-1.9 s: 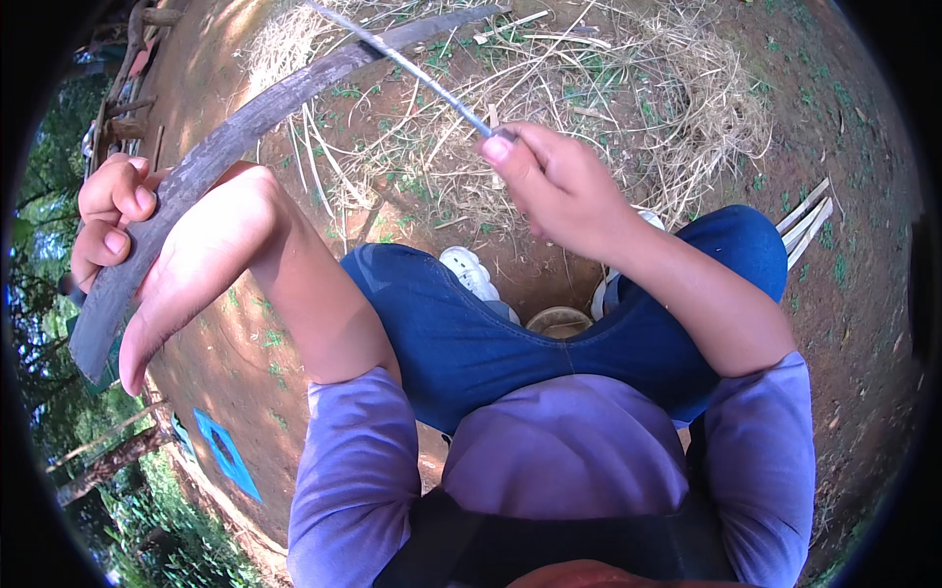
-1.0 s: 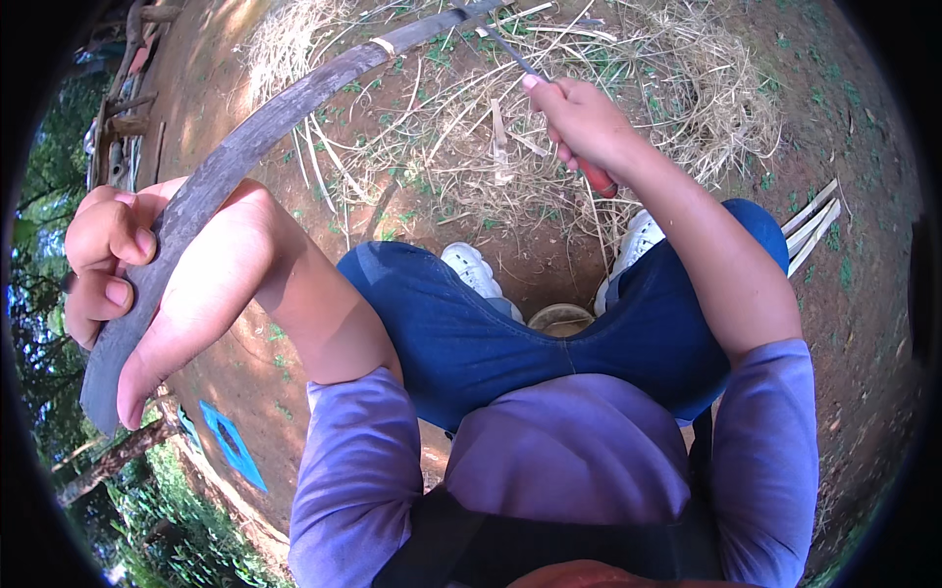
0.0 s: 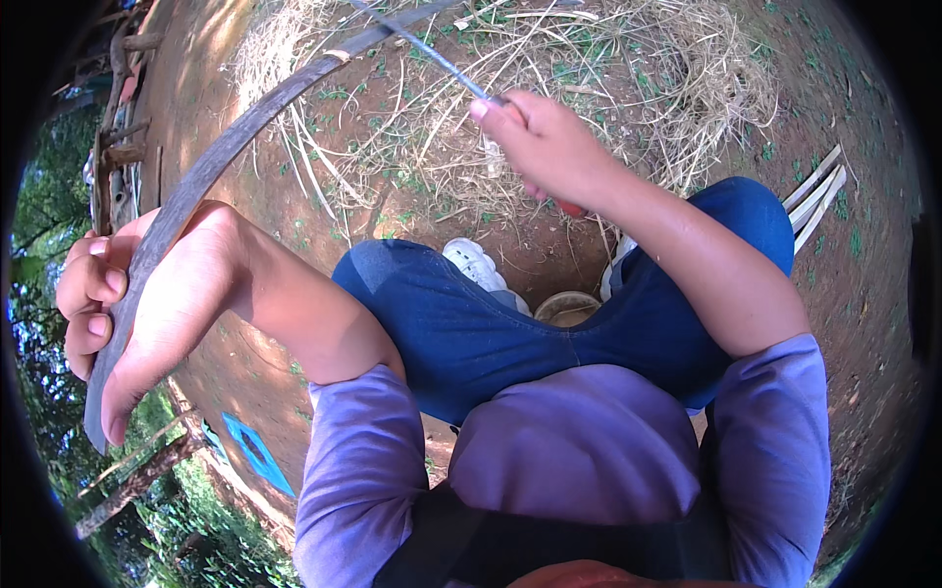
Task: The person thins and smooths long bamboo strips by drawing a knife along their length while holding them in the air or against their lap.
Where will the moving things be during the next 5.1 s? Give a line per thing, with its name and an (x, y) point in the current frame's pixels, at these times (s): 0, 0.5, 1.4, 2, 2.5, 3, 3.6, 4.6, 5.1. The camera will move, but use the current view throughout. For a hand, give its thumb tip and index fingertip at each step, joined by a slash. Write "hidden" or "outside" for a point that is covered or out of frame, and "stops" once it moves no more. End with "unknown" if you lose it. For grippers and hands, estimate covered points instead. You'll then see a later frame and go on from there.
long bamboo strip: (258, 115) (239, 123) (210, 144) (199, 131) (203, 140) (199, 184) (139, 295) (142, 312) (159, 281)
long knife with orange-red handle: (468, 82) (501, 76) (484, 68) (391, 129) (420, 91) (391, 101) (363, 100) (378, 95) (505, 55)
left hand: (125, 449)/(90, 324) (118, 443)/(87, 319) (114, 433)/(88, 313) (40, 366)/(84, 290) (47, 361)/(91, 288) (76, 434)/(118, 360) (66, 363)/(126, 332) (98, 407)/(139, 335) (105, 434)/(131, 357)
right hand: (476, 111)/(514, 147) (480, 102)/(517, 138) (476, 96)/(517, 133) (439, 156)/(489, 172) (441, 132)/(489, 148) (426, 143)/(461, 178) (408, 156)/(439, 170) (414, 130)/(451, 150) (503, 75)/(524, 105)

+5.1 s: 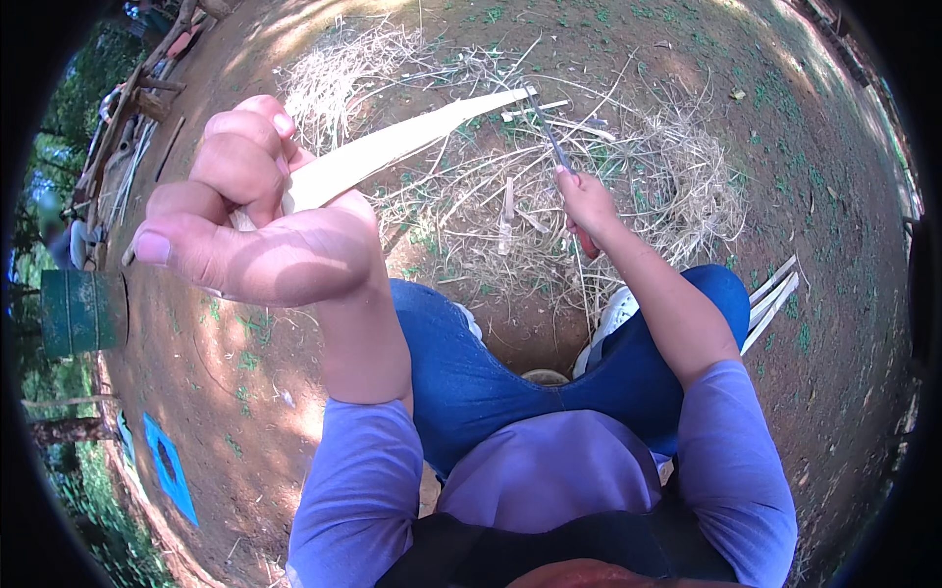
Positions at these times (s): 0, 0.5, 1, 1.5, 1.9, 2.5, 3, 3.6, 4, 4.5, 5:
long bamboo strip: (371, 153) (380, 148) (342, 122) (300, 125) (309, 118) (312, 118) (313, 117) (337, 118) (358, 121) (432, 120) (597, 174)
long knife with orange-red handle: (556, 153) (502, 144) (501, 140) (535, 156) (542, 153) (545, 151) (545, 155) (540, 147) (499, 164) (546, 137) (602, 82)
left hand: (131, 268)/(236, 210) (156, 346)/(216, 214) (113, 258)/(195, 164) (106, 223)/(177, 161) (104, 215)/(183, 149) (107, 242)/(181, 155) (105, 239)/(180, 155) (119, 274)/(212, 153) (119, 292)/(221, 174) (206, 196)/(270, 185) (580, 484)/(615, 380)
right hand: (550, 168)/(558, 196) (516, 182)/(529, 205) (544, 184)/(533, 215) (606, 205)/(605, 209) (604, 194)/(616, 207) (603, 186)/(619, 209) (606, 191)/(618, 209) (584, 179)/(589, 210) (558, 204)/(564, 222) (563, 151)/(554, 183) (567, 116)/(577, 111)

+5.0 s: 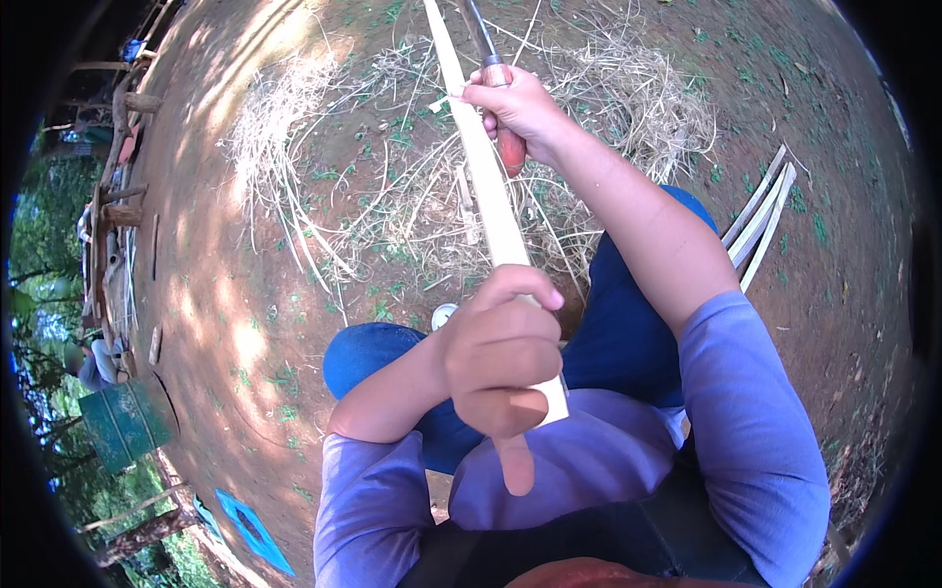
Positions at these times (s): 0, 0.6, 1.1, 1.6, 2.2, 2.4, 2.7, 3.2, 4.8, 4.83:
long bamboo strip: (478, 154) (432, 165) (243, 173) (210, 201) (197, 221) (190, 234) (183, 245) (185, 237) (381, 144) (381, 146)
long knife with orange-red handle: (483, 41) (421, 93) (439, 126) (405, 162) (427, 141) (405, 157) (426, 163) (432, 146) (436, 182) (436, 187)
left hand: (516, 499)/(533, 387) (384, 87)/(404, 69) (225, 167)/(240, 153) (182, 221)/(227, 188) (157, 230)/(212, 208) (159, 227)/(202, 219) (156, 233)/(191, 229) (156, 224)/(197, 221) (368, 108)/(388, 130) (369, 108)/(389, 130)
right hand: (457, 94)/(472, 82) (433, 171)/(442, 139) (447, 169)/(475, 177) (433, 193)/(469, 195) (444, 168)/(476, 186) (437, 189)/(465, 195) (455, 191)/(478, 190) (451, 175)/(479, 187) (441, 231)/(453, 233) (441, 235)/(453, 237)

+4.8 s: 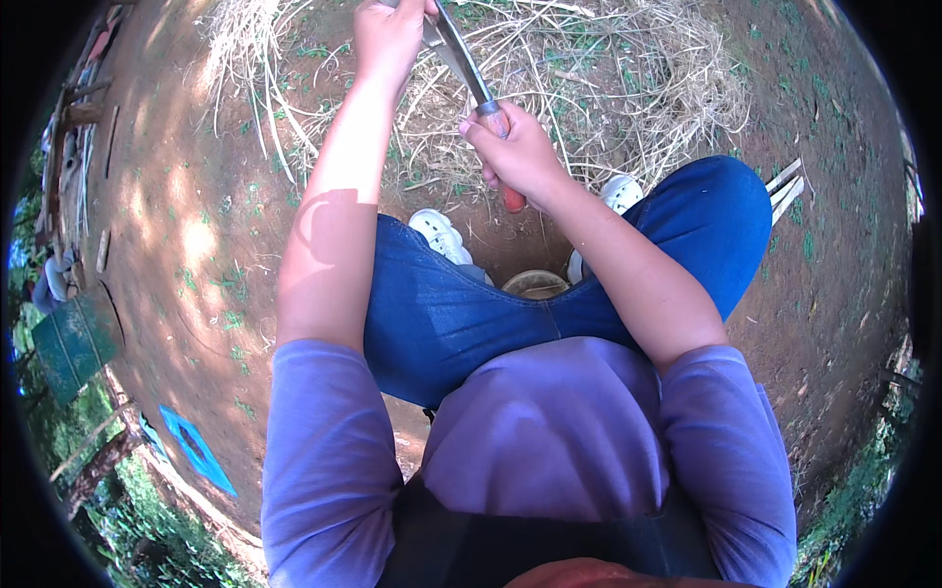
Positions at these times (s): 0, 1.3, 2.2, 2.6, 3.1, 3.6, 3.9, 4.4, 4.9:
long bamboo strip: (405, 15) (417, 42) (430, 20) (414, 26) (414, 26) outside outside outside outside
long knife with orange-red handle: (468, 71) (465, 94) (478, 118) (461, 166) (507, 143) (529, 117) (571, 43) (557, 8) (511, 52)
right hand: (461, 126)/(472, 133) (455, 148)/(472, 157) (465, 163)/(483, 169) (464, 200)/(481, 207) (494, 170)/(506, 184) (513, 146)/(522, 163) (531, 74)/(541, 82) (502, 66)/(523, 61) (483, 98)/(500, 100)

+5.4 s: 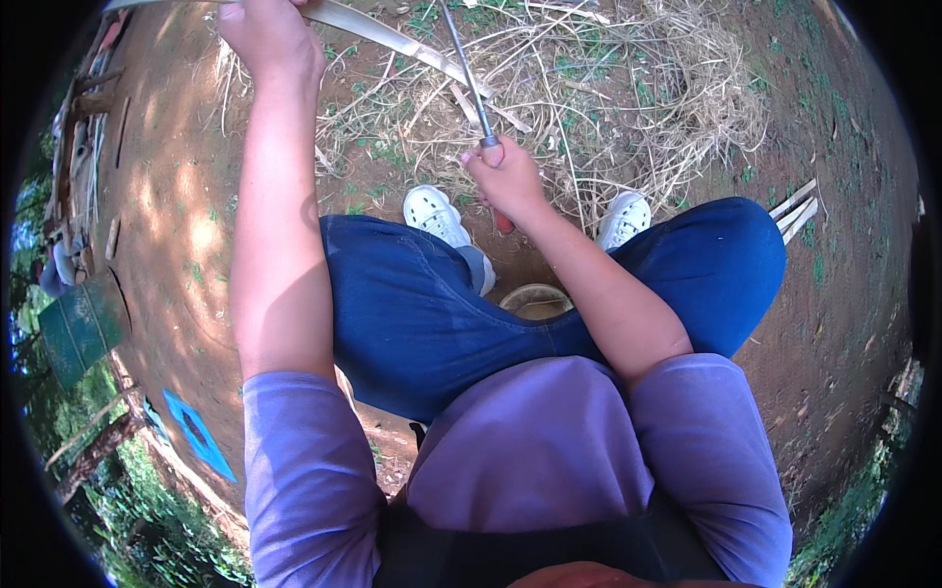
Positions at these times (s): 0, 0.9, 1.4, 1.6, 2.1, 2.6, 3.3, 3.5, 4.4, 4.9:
long bamboo strip: (316, 9) (387, 15) (418, 38) (429, 42) (435, 53) (460, 66) (477, 79) (475, 86) (477, 88) (490, 94)
long knife with orange-red handle: (478, 106) (464, 105) (473, 113) (472, 116) (464, 120) (476, 122) (501, 131) (475, 131) (450, 122) (455, 115)
right hand: (464, 159)/(477, 161) (455, 160)/(466, 156) (466, 166)/(477, 163) (466, 166)/(475, 159) (462, 168)/(475, 162) (478, 167)/(485, 168) (491, 172)/(496, 177) (476, 177)/(482, 175) (453, 167)/(462, 161) (449, 167)/(462, 161)

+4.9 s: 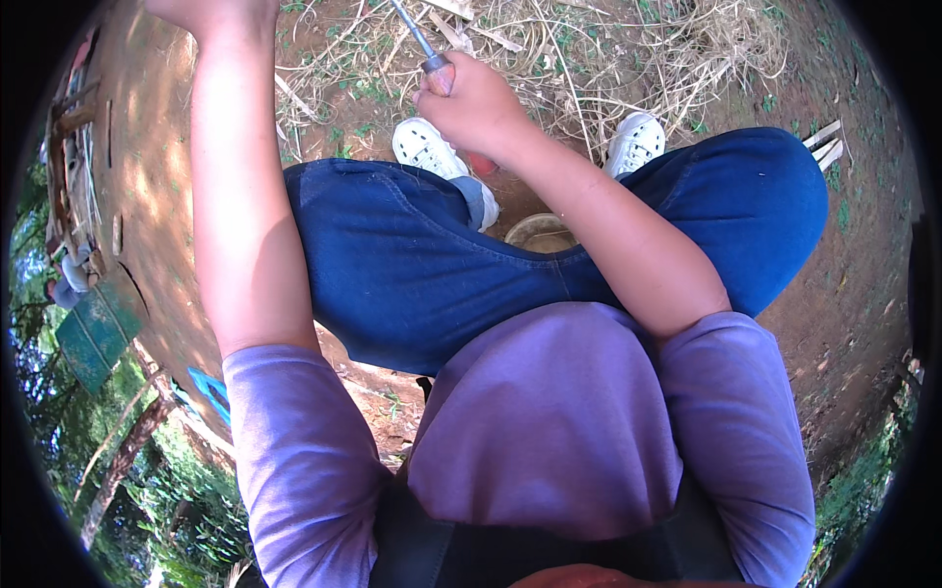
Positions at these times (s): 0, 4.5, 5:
long knife with orange-red handle: (421, 40) (476, 60) (484, 59)
right hand: (421, 94)/(437, 88) (486, 103)/(492, 112) (490, 101)/(493, 106)

